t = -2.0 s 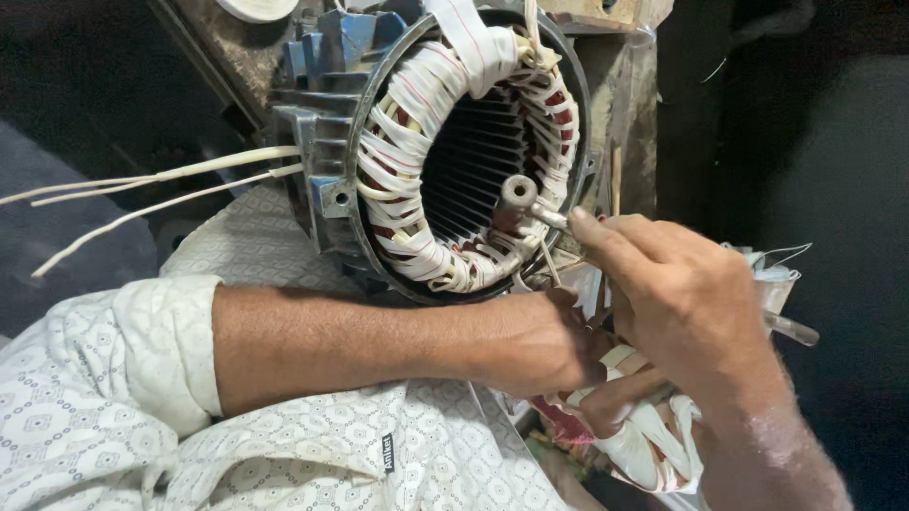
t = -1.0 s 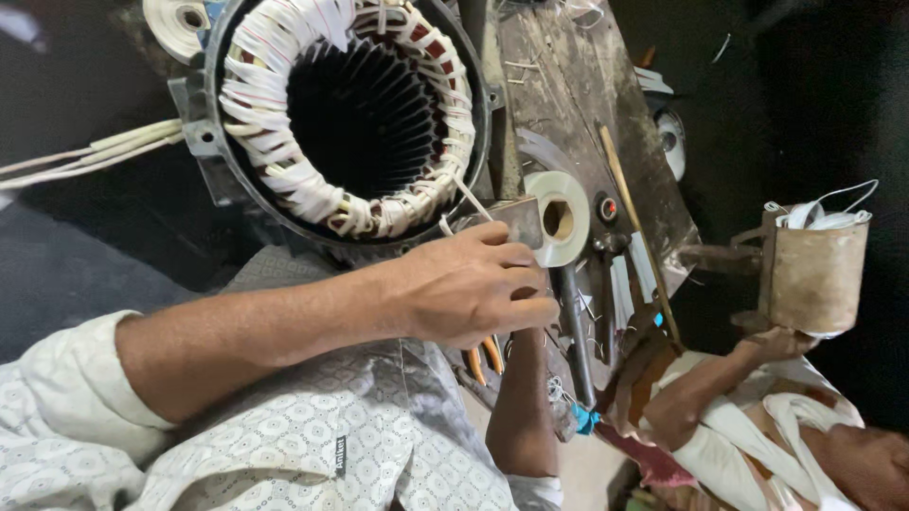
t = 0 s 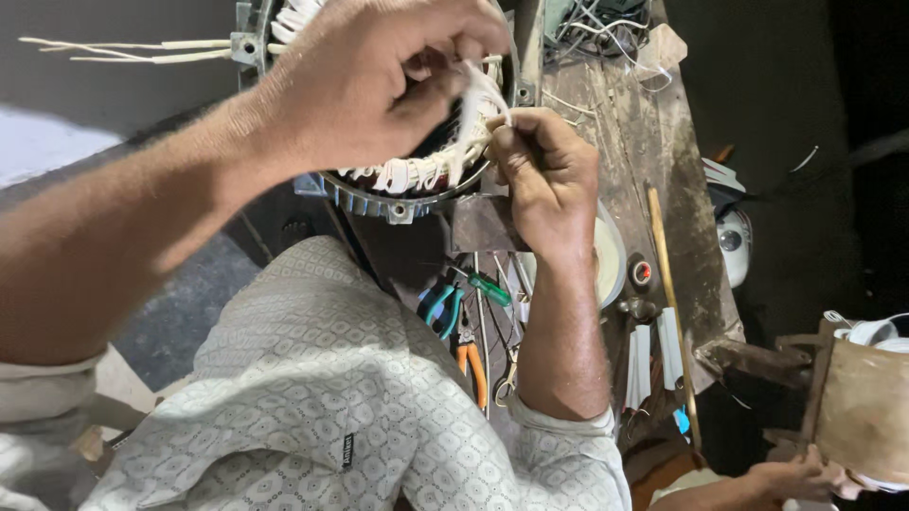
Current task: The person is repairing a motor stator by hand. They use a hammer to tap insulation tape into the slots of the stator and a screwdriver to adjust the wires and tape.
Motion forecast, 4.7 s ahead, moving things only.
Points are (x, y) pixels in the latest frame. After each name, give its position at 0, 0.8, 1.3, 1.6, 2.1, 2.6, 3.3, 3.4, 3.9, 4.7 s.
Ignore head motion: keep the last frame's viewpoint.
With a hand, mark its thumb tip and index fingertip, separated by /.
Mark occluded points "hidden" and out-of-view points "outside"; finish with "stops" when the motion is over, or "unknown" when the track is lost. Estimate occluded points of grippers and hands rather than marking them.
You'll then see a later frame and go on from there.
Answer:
white binding tape strip: (483, 92) (551, 166) (546, 186) (537, 188) (512, 179) (513, 198) (490, 191) (485, 193) (455, 184) (439, 95)
left hand: (451, 82)/(482, 61) (448, 156)/(478, 116) (450, 152)/(475, 120) (439, 162)/(472, 113) (451, 156)/(464, 146) (441, 164)/(435, 149) (430, 166)/(400, 162) (415, 162)/(399, 159) (435, 35)/(436, 34) (426, 46)/(409, 33)
right hand: (502, 134)/(497, 128) (538, 136)/(535, 131) (530, 146)/(526, 139) (517, 151)/(510, 141) (521, 148)/(515, 145) (515, 148)/(508, 142) (488, 172)/(480, 151) (502, 191)/(480, 158) (498, 198)/(478, 158) (505, 189)/(482, 161)

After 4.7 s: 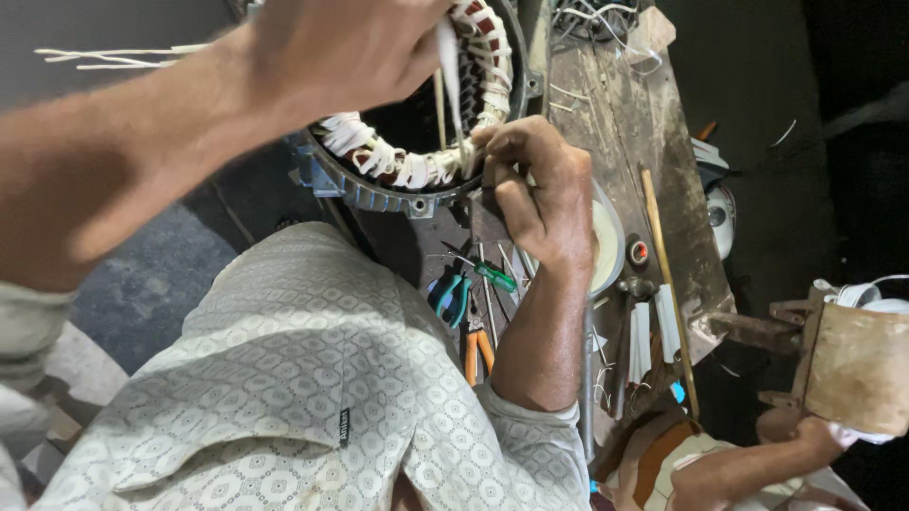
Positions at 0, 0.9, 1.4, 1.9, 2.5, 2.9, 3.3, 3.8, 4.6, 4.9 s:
small metal hammer with red tip: (487, 291) (487, 291) (487, 291) (584, 216) (540, 223) (549, 216) (546, 204) (523, 101) (468, 137) (467, 126)
white binding tape strip: (450, 85) (393, 144) (437, 195) (446, 199) (419, 192) (417, 185) (425, 160) (515, 265) (519, 272) (525, 275)
left hand: (435, 37)/(417, 23) (393, 192)/(384, 181) (405, 190)/(397, 171) (426, 198)/(399, 187) (412, 216)/(376, 197) (411, 211)/(373, 192) (440, 196)/(392, 194) (482, 350)/(482, 338) (485, 365)/(481, 350) (484, 367)/(480, 352)
right hand: (519, 176)/(496, 149) (529, 292)/(539, 279) (527, 238)/(540, 239) (582, 219)/(591, 176) (546, 242)/(554, 206) (546, 234)/(559, 205) (546, 228)/(559, 197) (530, 135)/(512, 94) (509, 163)/(481, 120) (504, 161)/(474, 110)

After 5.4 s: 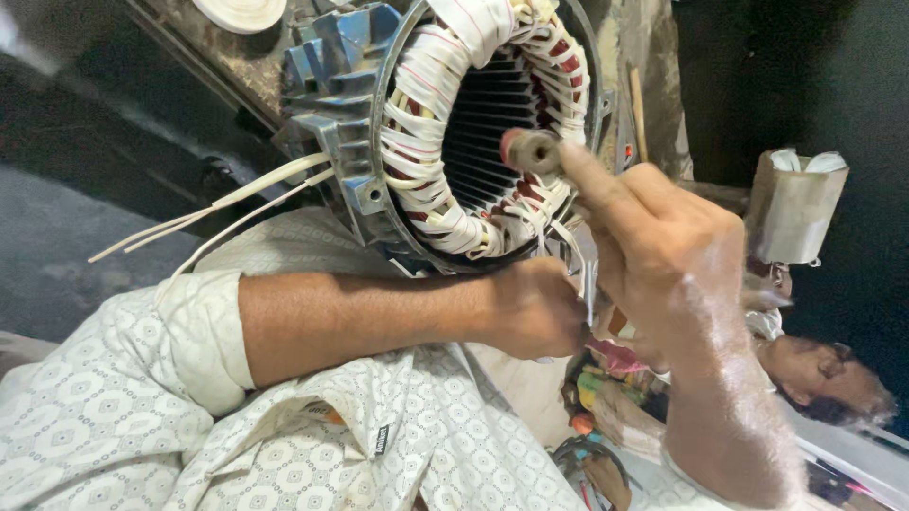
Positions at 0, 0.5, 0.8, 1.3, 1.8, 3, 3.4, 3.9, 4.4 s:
small metal hammer with red tip: (565, 168) (564, 175) (680, 185) (524, 223) hidden (601, 303) stops
white binding tape strip: (568, 248) (554, 240) (548, 234) (533, 235) hidden (603, 198) (567, 169) (533, 192) (446, 146)
left hand: (556, 342)/(546, 330) (544, 325)/(540, 318) (535, 321)/(536, 310) (538, 332)/(524, 318) (583, 284)/(584, 270) (582, 220)/(599, 225) (486, 165)/(474, 153) (530, 181)/(500, 167) (402, 106)/(395, 85)
right hand: (589, 204)/(565, 146) (580, 214)/(568, 168) (664, 220)/(687, 186) (522, 222)/(529, 208) (516, 203)/(527, 197) (588, 138)/(582, 125) (584, 149)/(569, 144) (544, 188)/(556, 161) (558, 183)/(572, 138)

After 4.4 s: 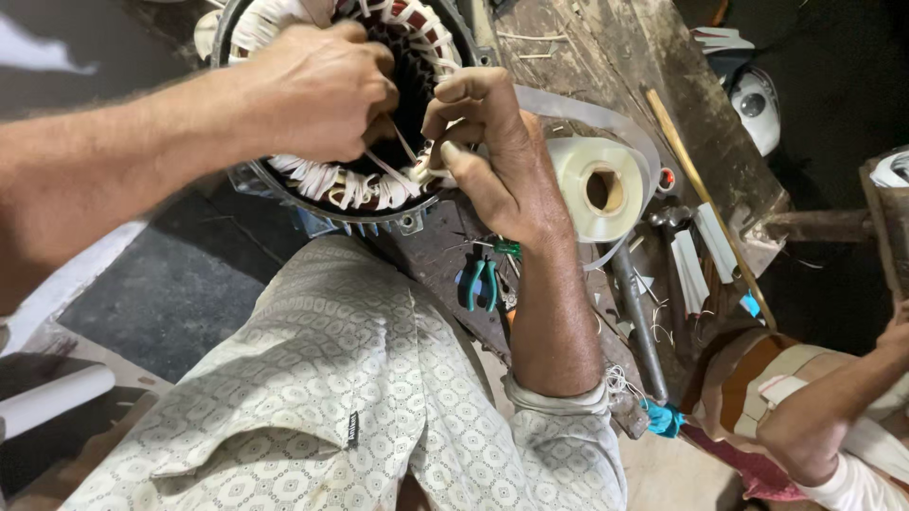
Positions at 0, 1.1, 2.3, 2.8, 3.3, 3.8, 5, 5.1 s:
small metal hammer with red tip: (513, 267) (513, 267) (519, 209) (416, 113) (431, 42) (596, 251) (494, 273) (494, 273)
white binding tape strip: (398, 153) (402, 167) (361, 133) (481, 225) (495, 240) (474, 233) (493, 124) (494, 118)
left hand: (345, 117)/(340, 102) (379, 185)/(356, 181) (392, 100)/(370, 135) (483, 331)/(483, 316) (496, 342)/(495, 321) (470, 344)/(474, 335) (416, 175)/(409, 136) (414, 178)/(397, 160)
right hand: (465, 150)/(451, 93) (540, 247)/(547, 248) (551, 265)/(556, 228) (494, 169)/(473, 118) (490, 141)/(456, 86) (572, 266)/(572, 266) (593, 124)/(552, 180) (579, 106)/(549, 161)

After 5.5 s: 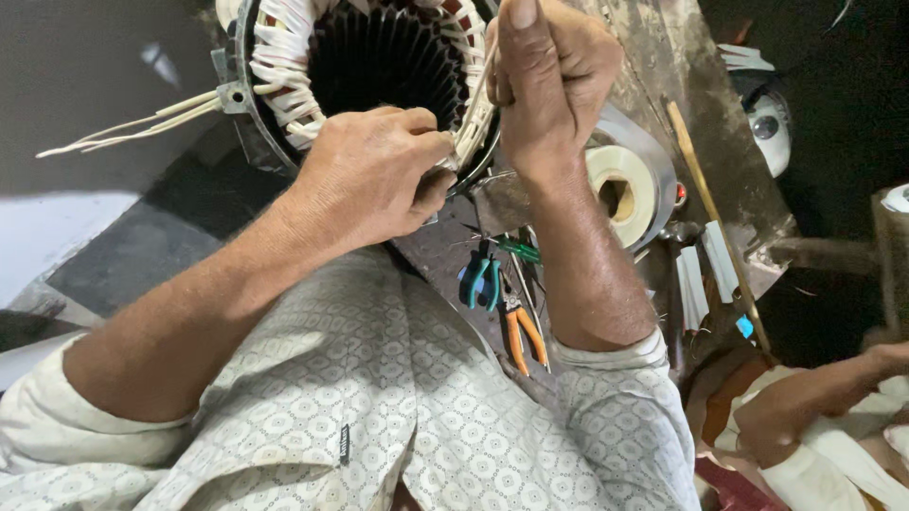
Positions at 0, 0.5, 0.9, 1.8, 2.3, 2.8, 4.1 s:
white binding tape strip: (483, 82) (516, 125) (518, 99) (497, 121) (449, 147) (393, 130) (379, 131)
left hand: (441, 180)/(431, 160) (347, 102)/(339, 107) (414, 158)/(414, 134) (445, 161)/(423, 158) (422, 191)/(381, 160) (398, 156)/(364, 130) (400, 136)/(412, 136)
right hand: (544, 17)/(518, 92) (578, 140)/(530, 146) (558, 137)/(520, 138) (503, 142)/(515, 127) (473, 151)/(504, 94) (472, 155)/(483, 108) (587, 252)/(591, 245)

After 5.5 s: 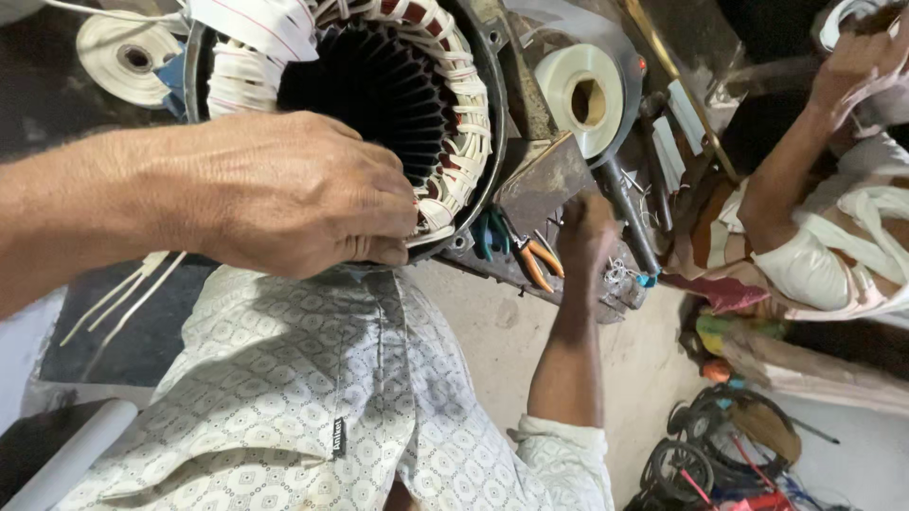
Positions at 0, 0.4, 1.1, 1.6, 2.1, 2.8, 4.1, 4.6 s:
small metal hammer with red tip: (565, 223) (533, 263) (566, 292) (681, 153) (516, 69) (475, 157) (516, 215) (516, 215)
white binding tape strip: (430, 234) (432, 227) (427, 229) (465, 225) (490, 223) (500, 248) (446, 205) (467, 205)
left hand: (395, 263)/(376, 241) (400, 295)/(379, 264) (400, 282)/(367, 253) (572, 242)/(534, 269) (505, 337)/(488, 317) (503, 357)/(493, 339) (491, 311)/(481, 304) (474, 331)/(475, 315)
right hand: (576, 190)/(580, 191) (537, 281)/(551, 263) (531, 295)/(546, 278) (657, 223)/(664, 198) (589, 162)/(562, 92) (567, 214)/(540, 159) (595, 126)/(600, 116) (510, 144)/(469, 105)

